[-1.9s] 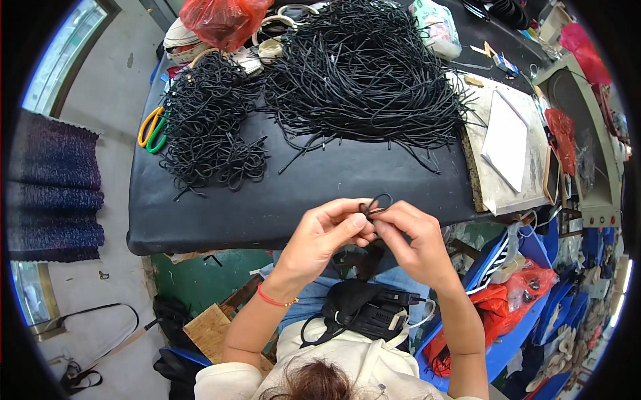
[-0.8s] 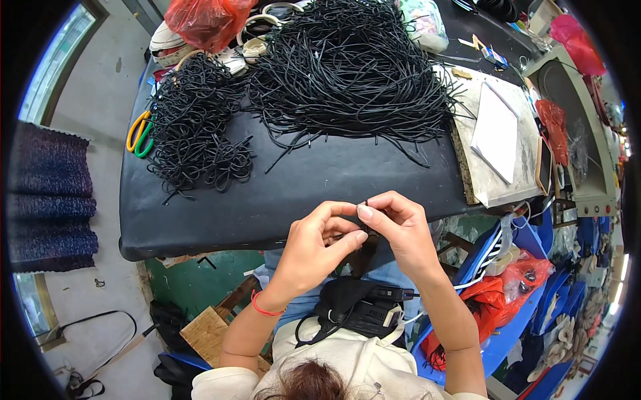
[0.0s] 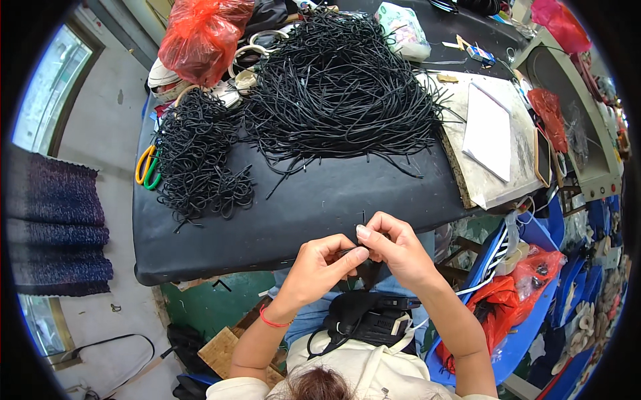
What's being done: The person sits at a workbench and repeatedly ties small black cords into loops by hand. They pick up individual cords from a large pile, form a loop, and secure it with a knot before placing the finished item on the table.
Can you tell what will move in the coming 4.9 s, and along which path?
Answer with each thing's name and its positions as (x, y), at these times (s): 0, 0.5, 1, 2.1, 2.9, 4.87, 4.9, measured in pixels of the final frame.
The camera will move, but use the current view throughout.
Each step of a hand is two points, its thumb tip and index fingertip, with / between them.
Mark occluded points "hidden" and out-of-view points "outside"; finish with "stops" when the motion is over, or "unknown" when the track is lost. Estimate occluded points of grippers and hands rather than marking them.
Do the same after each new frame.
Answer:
left hand: (361, 255)/(359, 251) (365, 251)/(367, 240) (364, 254)/(365, 253) (357, 246)/(362, 245) (361, 238)/(372, 236) (362, 246)/(364, 243) (362, 245)/(364, 242)
right hand: (363, 228)/(368, 241) (366, 227)/(369, 233) (366, 233)/(370, 241) (371, 249)/(367, 244) (379, 221)/(371, 215) (385, 228)/(381, 232) (383, 232)/(378, 234)

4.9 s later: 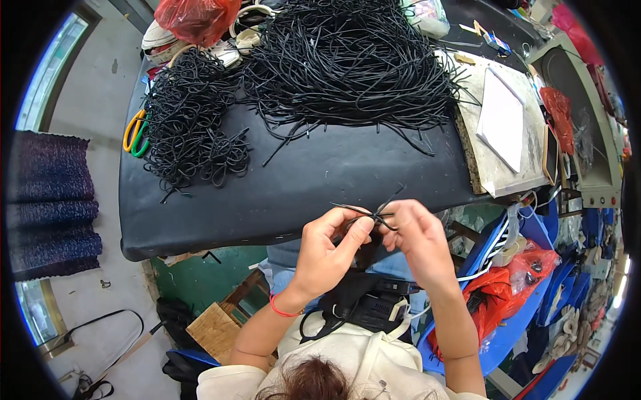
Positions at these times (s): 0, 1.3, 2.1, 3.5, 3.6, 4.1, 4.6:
black cord: (377, 216) (199, 164) hidden hidden hidden hidden hidden
black cord: hidden hidden (365, 176) (339, 192) (339, 191) (321, 190) (351, 206)
left hand: (368, 223)/(369, 219) (215, 169)/(204, 167) (358, 205)/(368, 205) (335, 197)/(344, 185) (337, 199)/(344, 187) (319, 187)/(328, 188) (344, 205)/(353, 207)
right hand: (392, 209)/(385, 212) (370, 127)/(375, 123) (379, 213)/(371, 191) (357, 203)/(355, 191) (358, 204)/(356, 193) (361, 219)/(358, 206) (365, 211)/(362, 197)

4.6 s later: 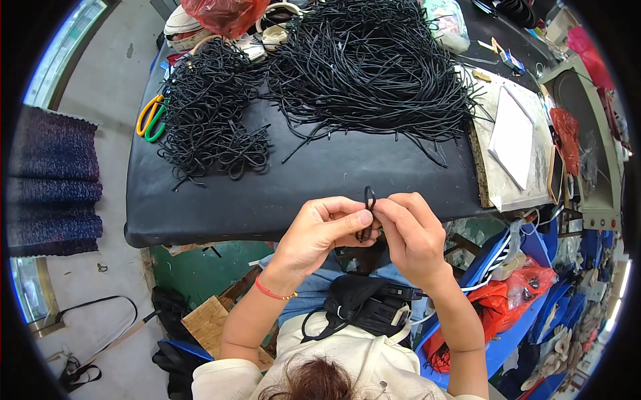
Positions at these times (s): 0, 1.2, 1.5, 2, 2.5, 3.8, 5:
black cord: (369, 210) (377, 207) (376, 203) (375, 226) (385, 233) (384, 220) (379, 217)
left hand: (362, 208)/(370, 211) (365, 211)/(371, 199) (370, 212)/(364, 200) (375, 238)/(373, 218) (378, 245)/(376, 233) (380, 231)/(383, 227) (380, 217)/(387, 210)
right hand: (381, 216)/(381, 202) (373, 235)/(370, 219) (377, 214)/(386, 211) (382, 212)/(380, 212) (407, 198)/(399, 214) (395, 205)/(392, 212) (398, 234)/(397, 222)

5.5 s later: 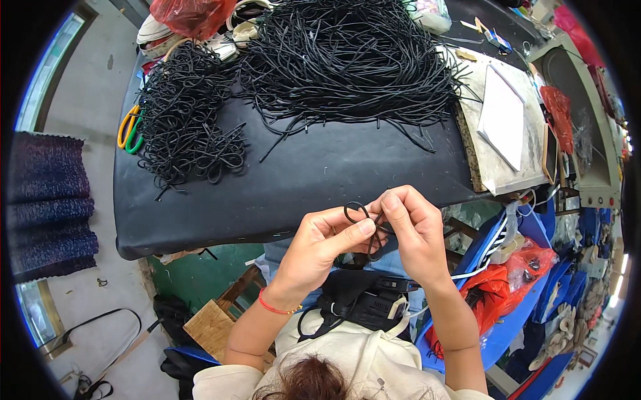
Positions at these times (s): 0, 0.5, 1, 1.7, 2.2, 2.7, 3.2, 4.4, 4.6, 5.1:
black cord: (373, 224) (381, 212) (381, 223) (376, 217) (373, 221) (377, 210) (371, 210) (195, 149) hidden hidden
black cord: hidden hidden hidden hidden hidden hidden hidden (347, 117) (358, 140) (355, 177)
left hand: (368, 223)/(377, 225) (371, 215)/(376, 204) (379, 232)/(383, 230) (371, 221)/(376, 228) (365, 213)/(368, 223) (348, 201)/(372, 203) (356, 211)/(367, 205) (212, 141)/(192, 132) (295, 167)/(292, 141) (328, 200)/(337, 193)
right hand: (388, 197)/(376, 207) (393, 206)/(385, 207) (391, 209)/(390, 220) (385, 224)/(381, 220) (377, 220)/(382, 220) (397, 193)/(381, 209) (405, 191)/(376, 203) (352, 119)/(355, 116) (356, 148)/(357, 142) (388, 169)/(388, 157)

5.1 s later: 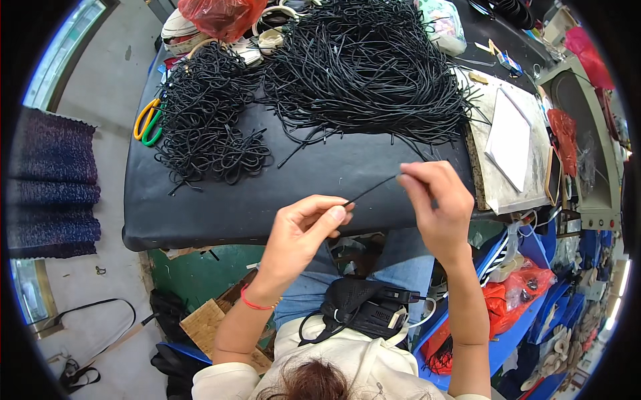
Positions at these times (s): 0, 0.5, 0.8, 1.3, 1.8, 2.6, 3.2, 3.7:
black cord: (369, 190) (346, 190) (348, 196) (358, 211) (363, 210) (360, 224) (381, 238) (383, 231)
left hand: (341, 209)/(350, 204) (336, 192)/(349, 187) (338, 191)/(352, 193) (355, 213)/(363, 209) (354, 215)/(361, 201) (364, 233)/(357, 216) (378, 248)/(375, 242) (374, 242)/(373, 241)
right hand: (399, 184)/(401, 173) (364, 204)/(360, 190) (379, 211)/(374, 193) (388, 225)/(381, 210) (373, 235)/(362, 222) (368, 225)/(373, 210) (378, 210)/(380, 219) (399, 202)/(394, 219)

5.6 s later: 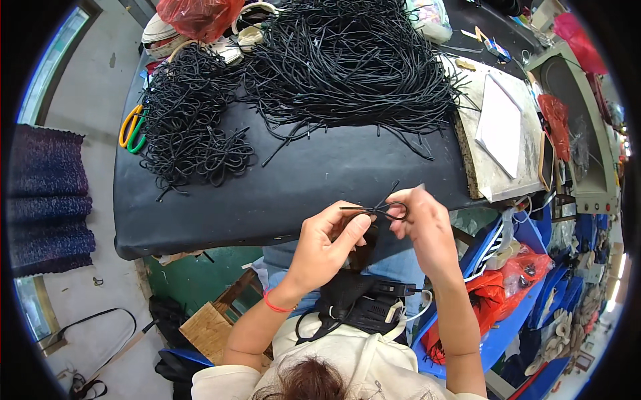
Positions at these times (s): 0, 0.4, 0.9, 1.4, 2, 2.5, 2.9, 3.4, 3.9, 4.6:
black cord: (379, 209) (365, 201) (371, 221) (381, 214) (392, 216) (368, 214) (361, 206) (243, 146) stops
black cord: hidden hidden hidden hidden hidden hidden hidden (355, 101) (358, 188) (334, 183)
left hand: (366, 219)/(371, 215) (361, 204)/(370, 192) (372, 227)/(383, 228) (366, 217)/(373, 206) (376, 229)/(379, 217) (360, 215)/(363, 219) (335, 202)/(344, 200) (251, 154)/(235, 131) (337, 198)/(343, 189) (330, 191)/(340, 187)
right hand: (407, 192)/(392, 199) (391, 207)/(384, 216) (386, 197)/(375, 209) (393, 199)/(382, 202) (396, 196)/(394, 199) (371, 220)/(377, 216) (400, 181)/(370, 197) (361, 112)/(360, 106) (382, 189)/(379, 164) (354, 195)/(345, 177)

